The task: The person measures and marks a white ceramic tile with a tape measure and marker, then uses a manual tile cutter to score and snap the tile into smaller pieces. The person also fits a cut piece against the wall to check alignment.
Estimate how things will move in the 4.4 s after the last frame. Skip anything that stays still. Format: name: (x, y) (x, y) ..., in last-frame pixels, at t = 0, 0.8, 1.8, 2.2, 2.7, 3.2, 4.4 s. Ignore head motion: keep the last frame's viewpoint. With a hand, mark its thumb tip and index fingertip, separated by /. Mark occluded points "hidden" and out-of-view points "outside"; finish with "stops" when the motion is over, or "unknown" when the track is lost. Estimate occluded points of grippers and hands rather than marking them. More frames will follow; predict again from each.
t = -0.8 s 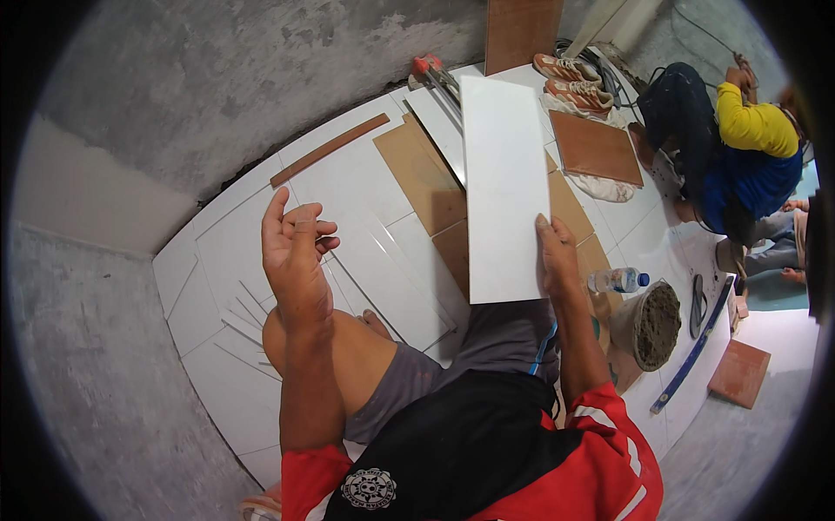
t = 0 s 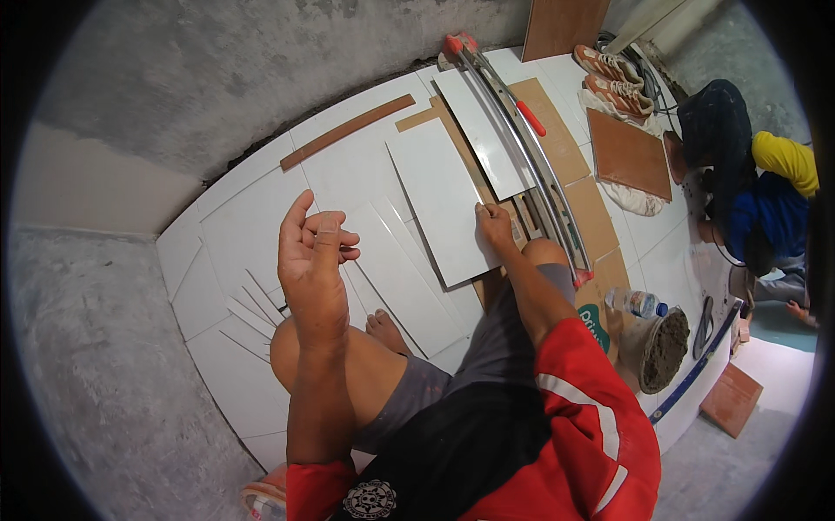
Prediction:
left hand: (332, 220)/(313, 197) (328, 223)/(318, 201) (437, 320)/(429, 280) (446, 311)/(433, 275) (443, 303)/(431, 269) (444, 326)/(435, 288) (456, 325)/(453, 290)
right hand: (478, 206)/(480, 216) (479, 218)/(490, 220) (572, 241)/(587, 228) (542, 239)/(566, 212) (547, 222)/(561, 193) (537, 212)/(555, 187) (490, 188)/(514, 155)

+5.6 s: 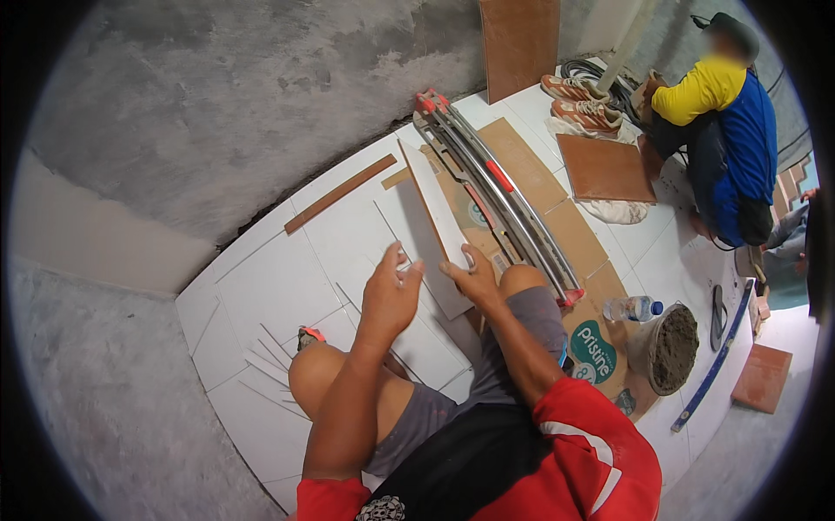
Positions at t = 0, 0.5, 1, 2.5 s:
narrow white ceramic tile: (434, 208) (330, 236) (319, 247) (304, 445)
left hand: (421, 265)/(399, 246) (298, 251)/(314, 238) (299, 250)/(315, 230) (287, 451)/(291, 447)
right hand: (441, 267)/(460, 253) (410, 316)/(427, 252) (419, 333)/(407, 287) (464, 303)/(464, 292)

